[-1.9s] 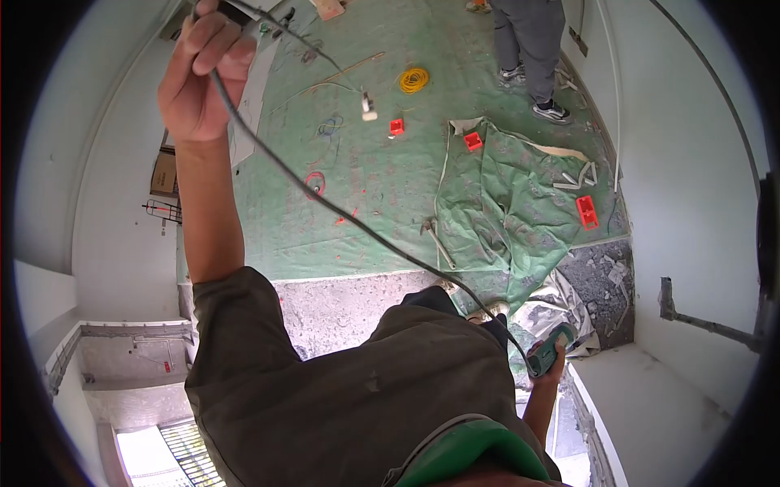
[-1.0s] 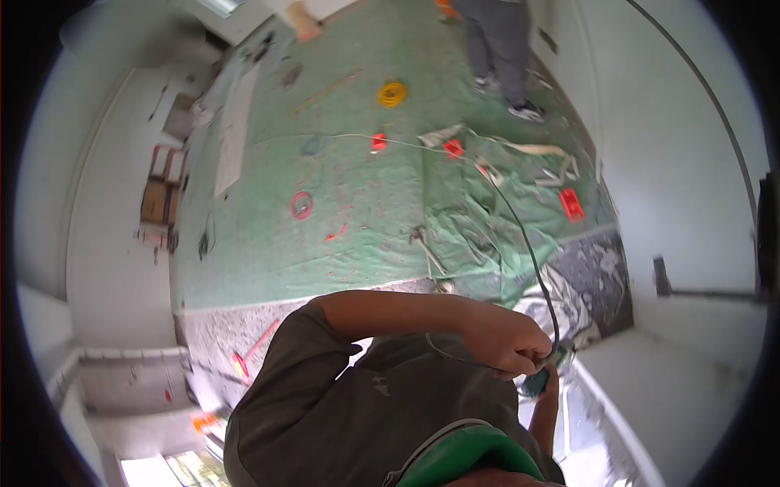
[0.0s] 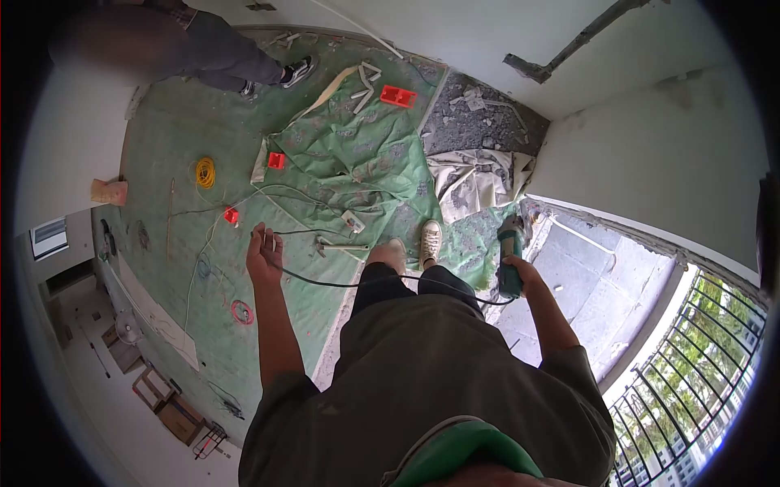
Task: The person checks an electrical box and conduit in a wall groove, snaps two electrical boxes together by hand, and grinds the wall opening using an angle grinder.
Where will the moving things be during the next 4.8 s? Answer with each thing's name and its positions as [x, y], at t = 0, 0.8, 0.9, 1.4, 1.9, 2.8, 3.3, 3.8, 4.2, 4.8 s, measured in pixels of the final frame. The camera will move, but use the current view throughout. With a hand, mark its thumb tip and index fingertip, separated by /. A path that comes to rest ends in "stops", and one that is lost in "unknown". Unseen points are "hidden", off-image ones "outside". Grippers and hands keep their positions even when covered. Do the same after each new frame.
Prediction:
green angle grinder: [509, 253] [478, 154] [479, 151] [508, 130] [549, 117] [502, 160] [526, 210] [531, 209] [550, 218] [562, 229]
black power cord: [335, 285] [382, 162] [411, 142] [411, 142] [468, 161] [425, 291] [442, 282] [478, 263] stops
left hand: [254, 233]/[258, 226] [293, 162]/[281, 166] [329, 152]/[308, 148] [489, 149]/[490, 146] [437, 165]/[440, 165] [417, 310]/[404, 300] [427, 292]/[423, 286] [425, 290]/[420, 286] [405, 302]/[397, 296] [399, 287]/[388, 281]
right hand: [506, 260]/[503, 266] [477, 149]/[471, 155] [475, 147]/[471, 154] [501, 134]/[501, 137] [550, 115]/[542, 118] [503, 155]/[495, 160] [518, 220]/[522, 216] [540, 235]/[548, 217] [555, 244]/[564, 230] [559, 255]/[570, 246]

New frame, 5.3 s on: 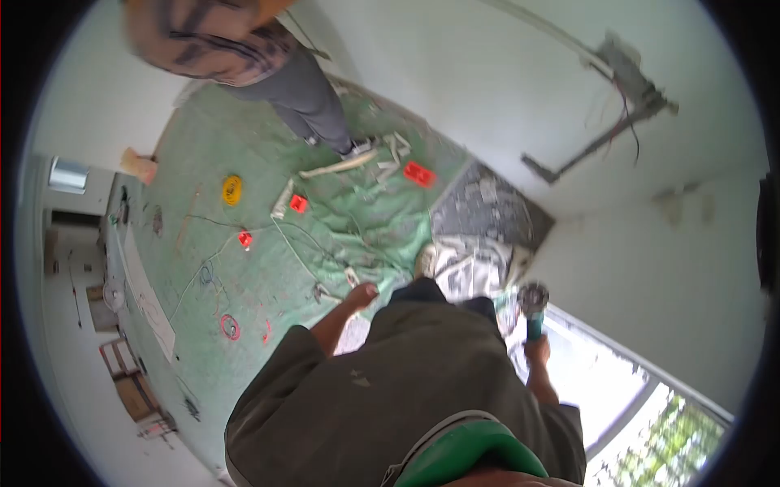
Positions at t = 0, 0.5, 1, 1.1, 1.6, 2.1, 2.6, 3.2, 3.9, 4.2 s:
green angle grinder: [534, 320] [539, 290] [540, 247] [536, 243] [536, 247] [523, 231] [518, 210] [512, 215] stops
left hand: [378, 295]/[376, 290] [353, 261]/[352, 259] [439, 230]/[444, 231] [467, 230]/[473, 229] [568, 193]/[593, 201] [563, 192]/[551, 193] [505, 215]/[530, 217] [483, 214]/[511, 219] [466, 198]/[487, 209] [480, 211]/[493, 216]
right hand: [523, 345]/[538, 339] [536, 316]/[553, 304] [537, 266]/[554, 252] [534, 262]/[548, 250] [532, 266]/[545, 257] [521, 245]/[533, 236] [515, 223]/[524, 217] [504, 224]/[509, 224] [497, 225]/[503, 226] [498, 220]/[503, 221]

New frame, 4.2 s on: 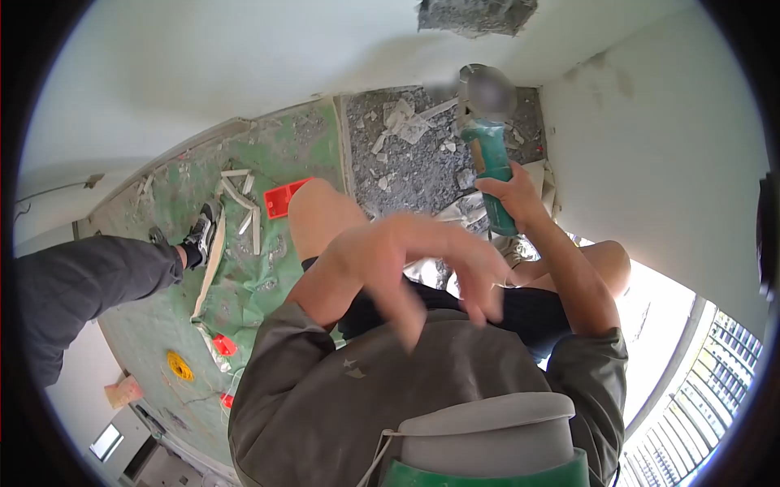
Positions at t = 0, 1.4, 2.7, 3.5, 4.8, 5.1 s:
green angle grinder: [489, 152] [488, 126] [459, 63] stops
left hand: [455, 302]/[507, 257] [493, 164]/[502, 154] [483, 97]/[487, 91] stops
right hand: [482, 184]/[489, 172] [496, 110]/[480, 114] [448, 62]/[453, 65] stops

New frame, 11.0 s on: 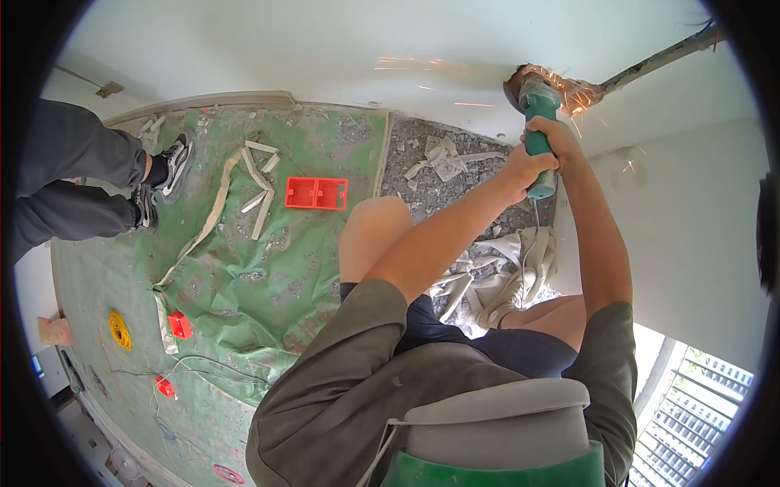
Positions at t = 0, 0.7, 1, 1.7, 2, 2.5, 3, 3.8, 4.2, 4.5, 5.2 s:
green angle grinder: [540, 122] [540, 123] [540, 122] [559, 139] [555, 141] [548, 136] [543, 127] [542, 123] [539, 120] stops
left hand: [555, 164]/[555, 156] [557, 164]/[554, 155] [556, 164]/[554, 155] [573, 180]/[571, 164] [562, 181]/[561, 167] [551, 181]/[553, 167] [542, 175]/[545, 156] unknown
right hand: [533, 125]/[530, 128] [533, 126]/[530, 129] [533, 126]/[530, 129] [552, 134]/[548, 138] [549, 132]/[543, 134] [542, 131]/[537, 131] [534, 126]/[533, 125] [532, 124]/[531, 123] [527, 122]/[528, 121] stops

